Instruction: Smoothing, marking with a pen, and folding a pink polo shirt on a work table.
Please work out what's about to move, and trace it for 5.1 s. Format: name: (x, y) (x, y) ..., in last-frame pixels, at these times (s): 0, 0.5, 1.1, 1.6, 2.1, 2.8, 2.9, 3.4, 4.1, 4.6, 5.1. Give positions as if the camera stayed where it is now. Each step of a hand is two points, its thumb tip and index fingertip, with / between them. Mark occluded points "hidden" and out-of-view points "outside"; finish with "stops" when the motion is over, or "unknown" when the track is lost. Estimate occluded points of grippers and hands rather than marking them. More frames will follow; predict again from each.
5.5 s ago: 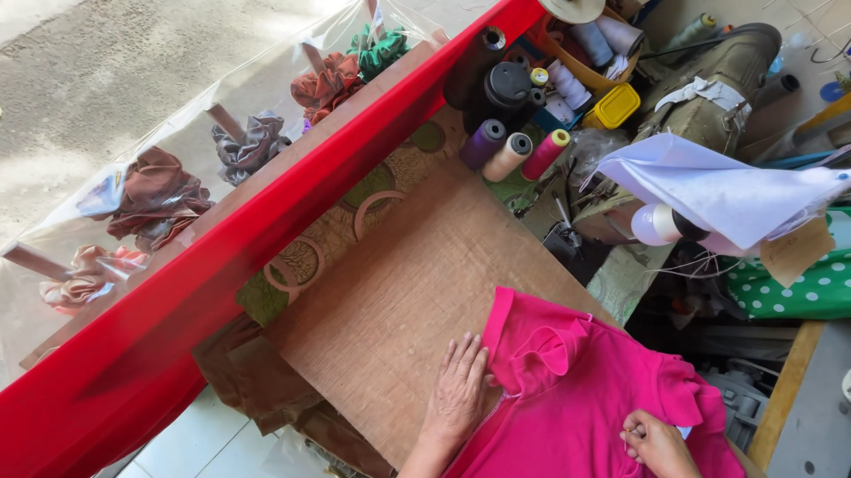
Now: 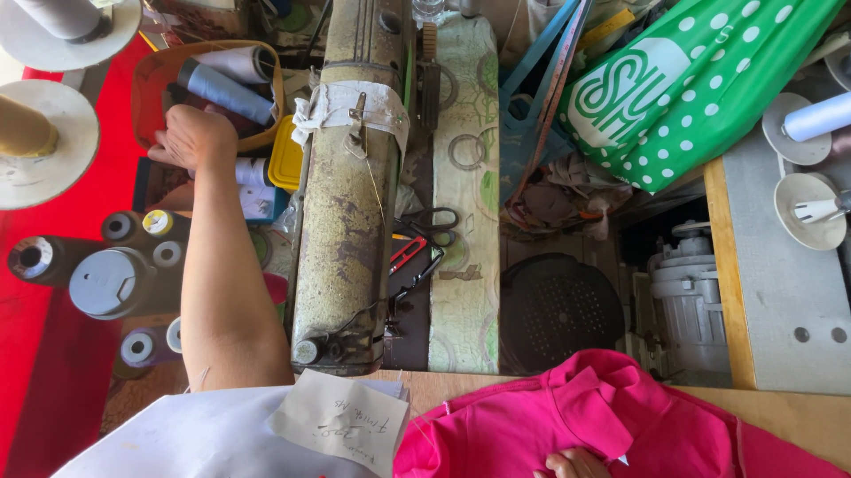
pink polo shirt: (585, 432) (585, 432) (585, 432) (585, 432) (585, 432) (585, 432) (585, 432) (585, 432) (538, 467) outside (528, 461)
red and blue pincushion: hidden (207, 107) (181, 84) (175, 87) (220, 273) (304, 423) stops
left hand: (207, 106)/(190, 117) (207, 118)/(182, 117) (189, 110)/(185, 95) (188, 135)/(210, 149) (183, 337)/(186, 341) outside outside outside outside outside outside

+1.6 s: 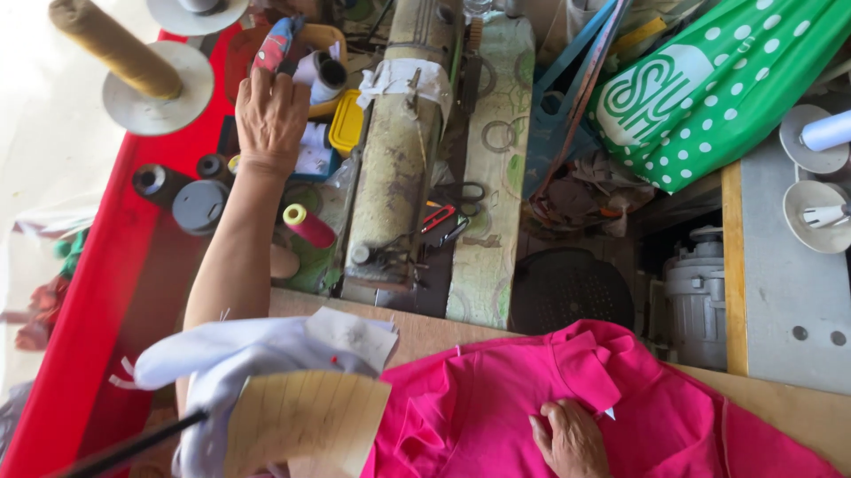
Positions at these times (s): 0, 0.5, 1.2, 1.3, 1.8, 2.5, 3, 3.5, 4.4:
pink polo shirt: (558, 422) (558, 422) (558, 422) (558, 422) (558, 422) (533, 435) (534, 450) (522, 421) (507, 424)
red and blue pincushion: (269, 50) (292, 193) (331, 351) stops
left hand: (273, 89)/(290, 101) (265, 231)/(266, 236) (305, 395)/(298, 383) (329, 420)/(323, 410) outside/(570, 466) outside/(529, 453) outside/(585, 477) outside outside
right hand: (532, 417)/(544, 413) (534, 412)/(547, 406) (533, 408)/(546, 401) (544, 408)/(547, 397) outside outside/(688, 458) outside outside outside

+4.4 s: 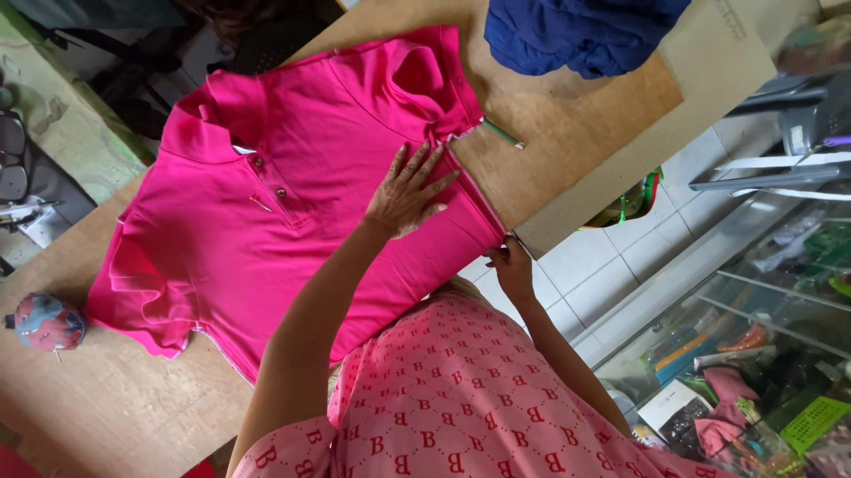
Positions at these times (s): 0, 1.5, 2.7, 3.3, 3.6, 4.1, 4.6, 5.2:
pink polo shirt: (299, 232) (290, 237) (293, 240) (293, 246) (288, 243) (275, 260) (262, 269) (235, 277)
left hand: (450, 207)/(461, 171) (273, 390)/(264, 402) (278, 393)/(273, 399) (277, 397)/(271, 403) (271, 399)/(269, 404) (261, 367)/(234, 366) (258, 310)/(218, 294) (274, 271)/(233, 247)
right hand: (487, 248)/(493, 238) (470, 229)/(478, 220) (475, 235)/(482, 226) (465, 243)/(479, 226) (463, 245)/(472, 237) (466, 211)/(456, 194) (379, 208)/(373, 172) (254, 208)/(243, 195)

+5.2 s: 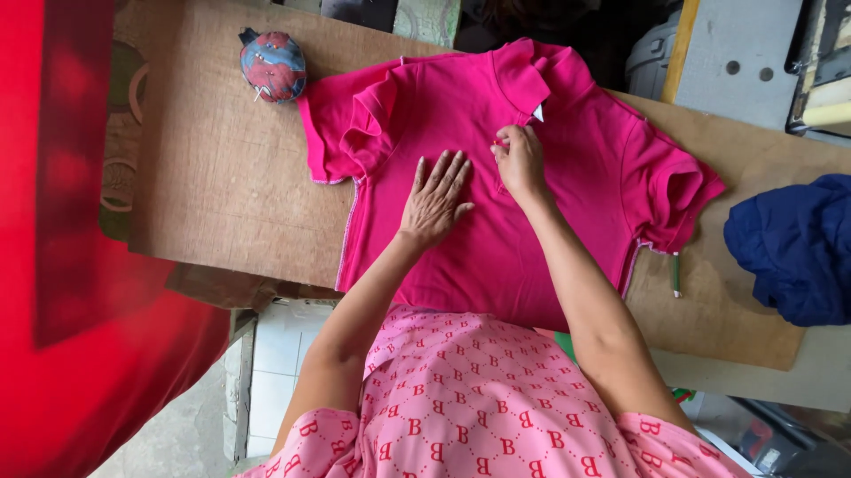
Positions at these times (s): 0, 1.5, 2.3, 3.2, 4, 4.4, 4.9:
red-headed sewing pin: (499, 143) hidden (441, 169) (434, 166) hidden hidden hidden
left hand: (477, 206)/(470, 162) (437, 194)/(437, 170) (436, 194)/(440, 171) (436, 195)/(435, 169) (445, 198)/(440, 162) (461, 204)/(453, 159) (494, 212)/(485, 162)
right hand: (489, 149)/(498, 135) (450, 168)/(450, 166) (443, 166)/(443, 162) (434, 160)/(437, 159) (479, 145)/(478, 133) (496, 152)/(504, 135) (504, 144)/(508, 133)

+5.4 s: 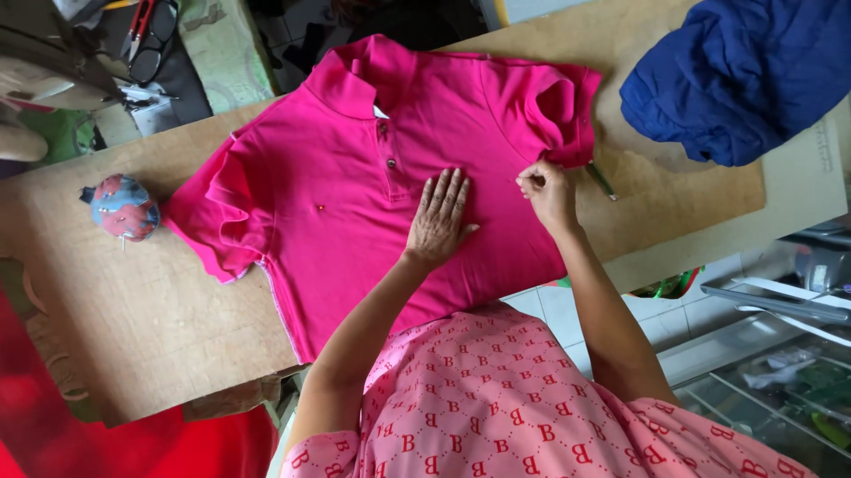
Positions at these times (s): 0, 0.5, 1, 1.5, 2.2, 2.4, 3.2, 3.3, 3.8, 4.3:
red-headed sewing pin: (523, 182) (498, 169) (485, 170) stops
left hand: (482, 227)/(468, 180) (494, 207)/(491, 172) (492, 204)/(493, 177) (492, 205)/(491, 178) (490, 208)/(485, 179) (491, 207)/(484, 178) (290, 285)/(259, 286) (293, 286)/(246, 298) (283, 269)/(271, 276) (269, 249)/(262, 257)
right hand: (520, 177)/(521, 175) (496, 170)/(495, 167) (488, 172)/(486, 169) (483, 170)/(483, 167) (474, 168)/(476, 162) (471, 168)/(475, 157) (568, 189)/(575, 179) (557, 177)/(572, 168) (535, 175)/(549, 169) (531, 162)/(550, 156)

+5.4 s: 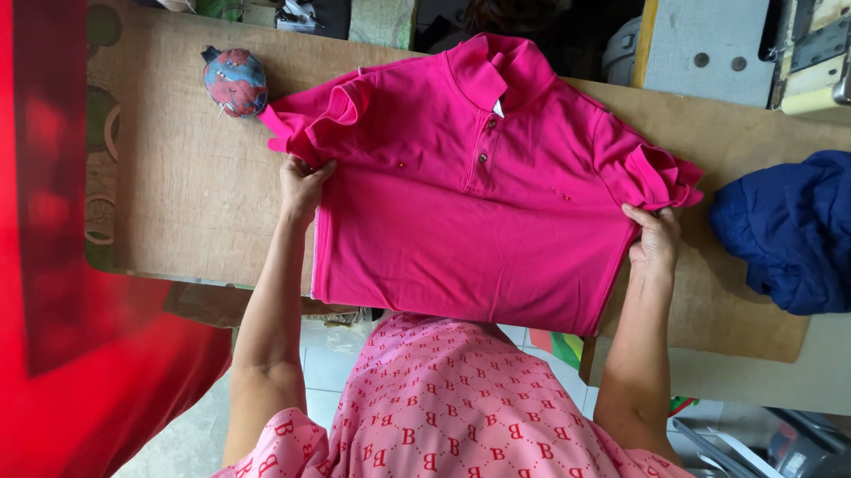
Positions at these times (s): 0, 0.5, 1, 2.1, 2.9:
pink polo shirt: (475, 199) (475, 195) (471, 185) (476, 174) (486, 183)
left hand: (337, 163)/(324, 150) (339, 139)/(325, 125) (337, 109)/(321, 96) (348, 84)/(323, 74) (340, 268)/(325, 271)
right hand: (621, 199)/(647, 187) (629, 180)/(655, 168) (627, 152)/(653, 139) (634, 123)/(664, 115) (583, 306)/(600, 299)

